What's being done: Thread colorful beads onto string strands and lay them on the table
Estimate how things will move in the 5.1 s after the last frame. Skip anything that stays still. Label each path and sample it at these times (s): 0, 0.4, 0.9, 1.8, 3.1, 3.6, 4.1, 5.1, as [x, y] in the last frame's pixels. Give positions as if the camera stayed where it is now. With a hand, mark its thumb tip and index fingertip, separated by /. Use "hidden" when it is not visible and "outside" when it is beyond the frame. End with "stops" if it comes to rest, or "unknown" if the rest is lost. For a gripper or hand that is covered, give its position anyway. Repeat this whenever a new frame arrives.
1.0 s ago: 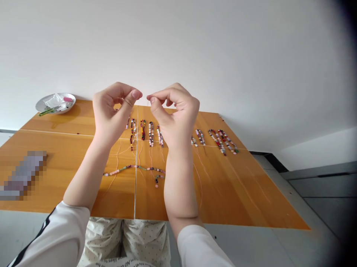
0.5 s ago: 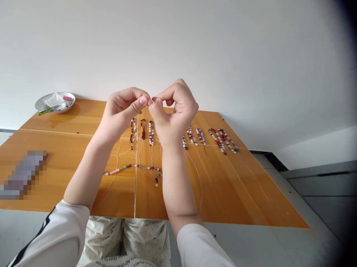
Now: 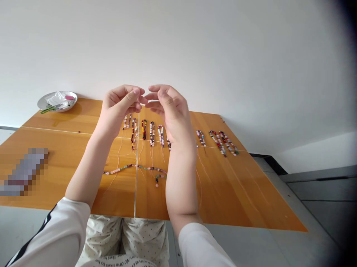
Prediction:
pink and green bead strand: [136, 165] [134, 165] [134, 165] [131, 171] [139, 132] [135, 126] [126, 111] [89, 124]
left hand: [142, 87]/[143, 95] [125, 78]/[126, 85] [59, 54]/[59, 57] [148, 176]/[163, 183] [133, 141]/[131, 140] [121, 126]/[118, 129] [107, 90]/[116, 96] [100, 107]/[91, 107]
right hand: [155, 91]/[148, 93] [125, 129]/[116, 115] [163, 121]/[154, 126] [268, 75]/[282, 54] unknown

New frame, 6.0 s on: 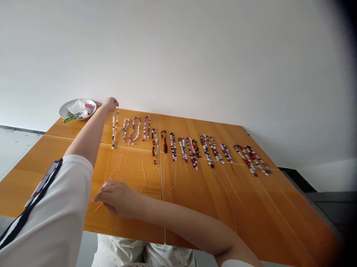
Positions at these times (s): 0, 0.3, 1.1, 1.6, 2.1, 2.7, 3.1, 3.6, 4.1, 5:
left hand: [121, 106]/[118, 105] [119, 112]/[117, 110] [100, 141]/[100, 139] [101, 154]/[108, 147] [84, 195]/[95, 191] [77, 228]/[72, 227] [72, 220]/[65, 215] [78, 227]/[79, 224] [69, 227]/[68, 225] [65, 234]/[66, 236]
right hand: [102, 199]/[93, 202] [99, 201]/[92, 201] outside outside [112, 201]/[102, 188] [113, 206]/[113, 185] [116, 205]/[117, 184] stops

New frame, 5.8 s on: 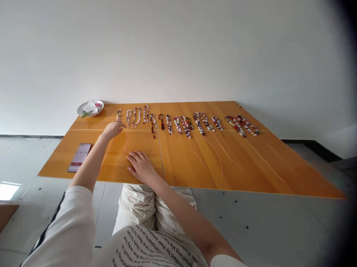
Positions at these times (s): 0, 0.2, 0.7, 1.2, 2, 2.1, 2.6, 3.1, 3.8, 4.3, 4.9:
right hand: [128, 167]/[127, 158] [130, 164]/[129, 159] [128, 178]/[125, 174] [129, 144]/[127, 134] [140, 146]/[138, 136] [136, 149]/[133, 137] [129, 169]/[126, 153] [123, 201]/[115, 184] [130, 181]/[129, 161] [129, 188]/[125, 169] [133, 198]/[129, 178]

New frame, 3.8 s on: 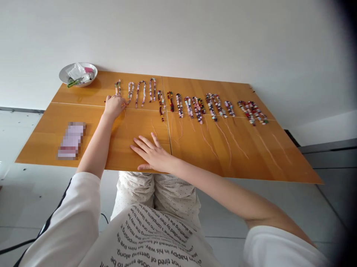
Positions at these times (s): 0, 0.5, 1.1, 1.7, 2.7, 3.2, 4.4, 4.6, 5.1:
pink and purple bead strand: [131, 90] [131, 90] [131, 90] [130, 91] [129, 102] stops
left hand: [124, 105]/[126, 105] [124, 105]/[126, 105] [124, 104]/[126, 105] [123, 107]/[123, 107] [116, 124]/[124, 120] [117, 120]/[120, 116] [123, 121]/[124, 121] [122, 119]/[123, 118] [122, 117]/[123, 116]
right hand: [135, 169]/[132, 146] [136, 178]/[129, 157] [139, 187]/[134, 166] [136, 165]/[129, 162] [153, 176]/[143, 171] [147, 142]/[140, 140] [126, 122]/[128, 121] [124, 122]/[124, 119] [128, 120]/[129, 123]

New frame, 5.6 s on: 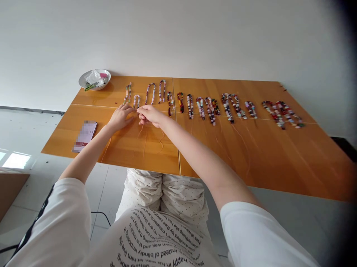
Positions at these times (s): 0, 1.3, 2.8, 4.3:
pink and purple bead strand: [137, 101] [138, 108] [137, 100] [211, 116]
left hand: [134, 117]/[137, 112] [143, 98]/[138, 103] [142, 38]/[149, 43] [125, 35]/[123, 31]
right hand: [138, 110]/[139, 113] [139, 91]/[136, 90] [141, 62]/[138, 64] outside

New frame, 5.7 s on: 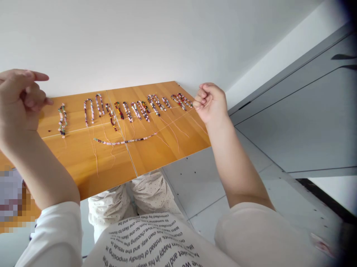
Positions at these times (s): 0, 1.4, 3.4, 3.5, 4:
pink and purple bead strand: [126, 142] [120, 142] [112, 133] stops
left hand: [37, 81]/[41, 80] [98, 92]/[101, 95] [99, 100]/[104, 107] [98, 100]/[103, 105] [99, 100]/[98, 113]
right hand: [201, 85]/[203, 90] [134, 74]/[136, 80] [110, 72]/[118, 83] [112, 70]/[120, 80] [124, 59]/[137, 66]

